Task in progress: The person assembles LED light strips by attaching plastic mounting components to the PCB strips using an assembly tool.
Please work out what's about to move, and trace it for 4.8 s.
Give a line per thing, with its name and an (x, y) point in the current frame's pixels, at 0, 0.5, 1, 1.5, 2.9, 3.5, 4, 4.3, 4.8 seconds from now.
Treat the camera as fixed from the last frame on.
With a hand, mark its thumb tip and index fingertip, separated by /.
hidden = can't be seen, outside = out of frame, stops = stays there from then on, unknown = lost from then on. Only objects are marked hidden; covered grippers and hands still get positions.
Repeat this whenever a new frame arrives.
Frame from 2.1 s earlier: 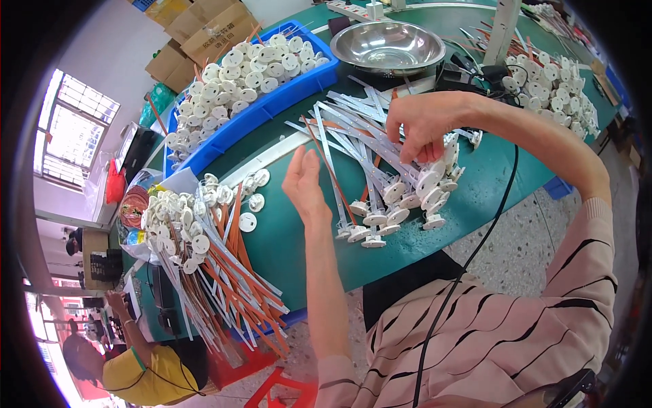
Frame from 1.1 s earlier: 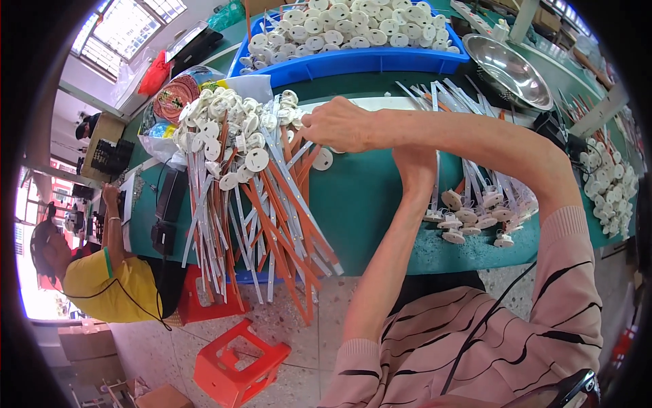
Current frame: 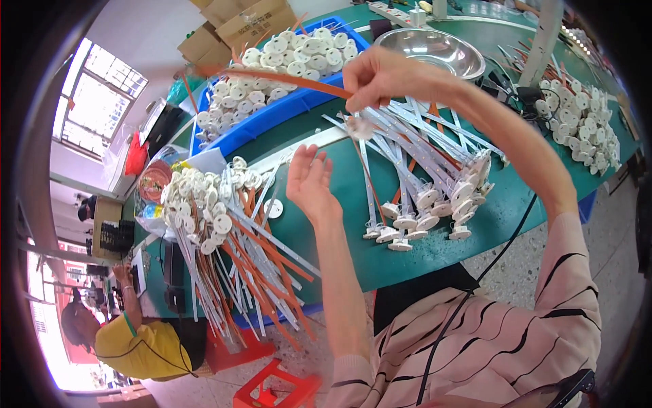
LED strip with white round mount: (290, 81) (353, 64) (361, 64) (363, 64) (368, 75) (366, 75) (365, 77) (364, 76) (360, 82)
left hand: (317, 160)/(304, 148) (368, 164)/(349, 134) (372, 168)/(353, 134) (353, 158)/(346, 135) (369, 150)/(365, 139) (373, 153)/(362, 135) (374, 155)/(360, 134) (377, 155)/(359, 134) (365, 154)/(355, 141)
right hand: (352, 110)/(366, 102) (355, 138)/(360, 137) (355, 135)/(359, 136) (354, 136)/(355, 134) (361, 143)/(365, 139) (365, 150)/(367, 143) (365, 149)/(368, 144) (365, 152)/(370, 147) (357, 156)/(361, 151)

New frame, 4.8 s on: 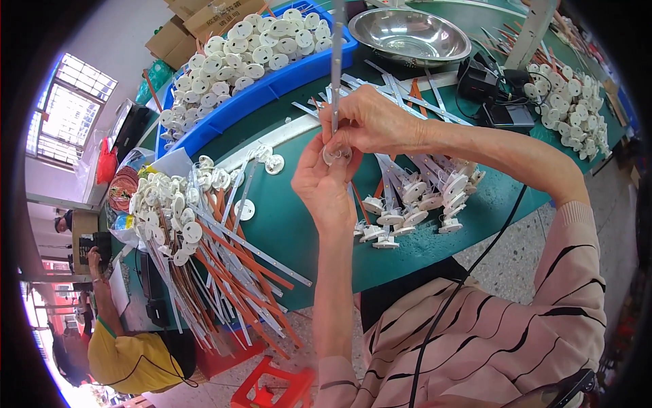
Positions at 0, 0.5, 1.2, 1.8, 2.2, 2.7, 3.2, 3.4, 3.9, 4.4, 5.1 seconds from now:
LED strip with white round mount: (336, 65) (332, 69) (322, 72) (291, 59) (292, 70) (281, 72) (285, 54) (313, 65) (362, 140) hidden hidden
left hand: (343, 145)/(331, 130) (340, 148)/(325, 134) (339, 149)/(323, 135) (336, 150)/(328, 135) (338, 156)/(329, 139) (335, 157)/(325, 141) (343, 157)/(330, 135) (311, 152)/(308, 132) (323, 145)/(309, 136) (334, 148)/(324, 135) (335, 154)/(324, 133)
right hand: (334, 147)/(338, 142) (332, 148)/(334, 142) (330, 151)/(334, 146) (323, 145)/(327, 138) (323, 150)/(323, 145) (322, 151)/(321, 148) (329, 142)/(329, 138) (338, 133)/(338, 126) (386, 172)/(394, 165) (294, 158)/(282, 146) (252, 151)/(254, 148)

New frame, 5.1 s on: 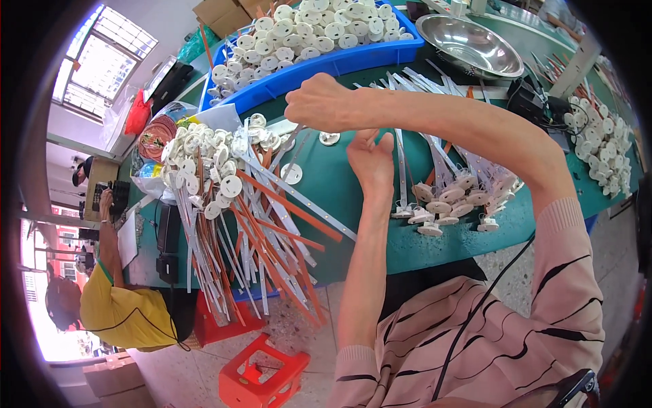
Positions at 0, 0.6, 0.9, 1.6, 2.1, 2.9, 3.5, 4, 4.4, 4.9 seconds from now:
LED strip with white round mount: (287, 146) (311, 106) (345, 32) (439, 27) (454, 44) (446, 38) (448, 43) (447, 45) (440, 47) (435, 45)
left hand: (392, 137)/(383, 116) (327, 164)/(310, 150) (300, 201)/(285, 185) (415, 115)/(408, 90) (433, 139)/(412, 101) (408, 124)/(406, 104) (417, 123)/(406, 107) (422, 126)/(411, 106) stops
right hand: (310, 117)/(313, 115) (332, 61)/(334, 54) (403, 41)/(406, 38) (443, 81)/(439, 81) (444, 89)/(439, 90) (427, 102)/(422, 100) (429, 102)/(423, 99) (423, 115)/(420, 109) stops

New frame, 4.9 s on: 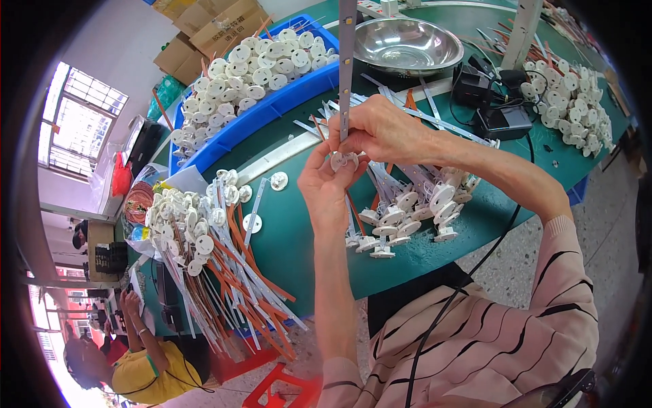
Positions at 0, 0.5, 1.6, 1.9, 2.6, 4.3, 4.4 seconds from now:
LED strip with white round mount: (346, 67) (359, 71) (355, 74) (350, 75) (334, 85) (331, 78) (330, 78)
left hand: (354, 158)/(341, 139) (352, 157)/(339, 140) (351, 160)/(339, 141) (349, 163)/(337, 141) (347, 163)/(332, 146) (340, 168)/(329, 148) (341, 168)/(330, 148)

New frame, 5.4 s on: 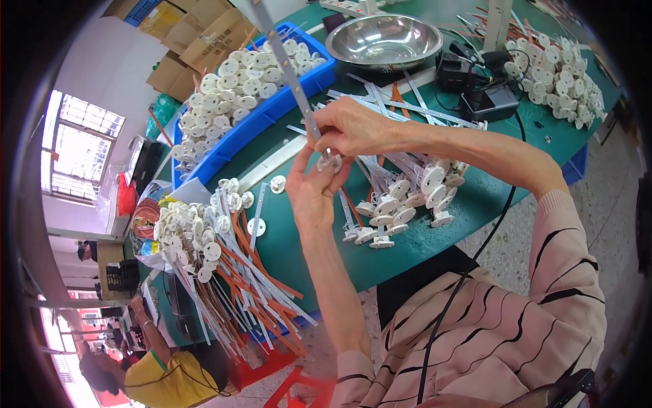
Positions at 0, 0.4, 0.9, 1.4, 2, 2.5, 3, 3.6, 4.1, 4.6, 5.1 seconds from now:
LED strip with white round mount: (290, 76) (315, 120) (341, 148) hidden hidden hidden hidden hidden hidden hidden hidden
LED strip with white round mount: hidden hidden hidden hidden (263, 219) (249, 214) (242, 239) (240, 249) (281, 185) (225, 96) (350, 17)
left hand: (329, 164)/(312, 143) (292, 157)/(291, 149) (326, 154)/(312, 144) (325, 153)/(315, 140) (316, 150)/(313, 146) (324, 157)/(312, 148) (307, 210)/(290, 192) (312, 266)/(271, 245) (259, 309)/(241, 294) (314, 273)/(297, 247) (282, 310)/(282, 294)
right hand: (321, 145)/(319, 141) (346, 158)/(336, 138) (374, 169)/(370, 154) (305, 156)/(296, 141) (271, 198)/(261, 202) (257, 185)/(254, 186) (255, 205)/(255, 202) (251, 197)/(249, 186) (332, 118)/(330, 118) (337, 75)/(348, 93) (369, 44)/(358, 62)

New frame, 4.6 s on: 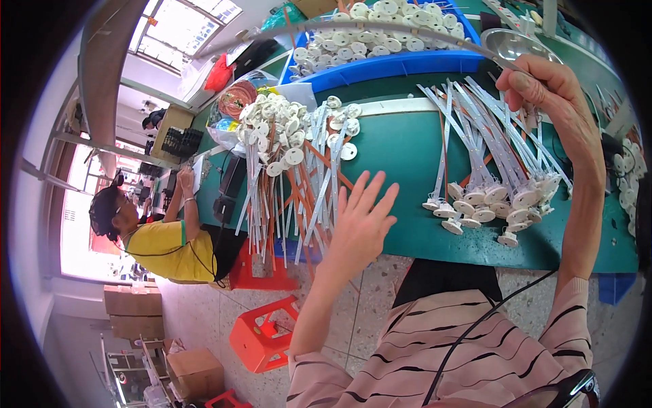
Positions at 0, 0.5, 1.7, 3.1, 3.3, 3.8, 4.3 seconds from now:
LED strip with white round mount: (407, 29) (529, 36) (463, 34) (511, 76) (512, 74) (522, 72) (511, 64)
left hand: (385, 218)/(386, 187) (331, 236)/(340, 221) (438, 120)/(434, 100) (463, 135)/(470, 120) (466, 134)/(470, 120) (452, 123)/(462, 110) (462, 140)/(462, 109)
right hand: (510, 74)/(506, 92) (536, 67)/(518, 73) (477, 92)/(474, 100) (478, 104)/(474, 103) (476, 105)/(470, 105) stops

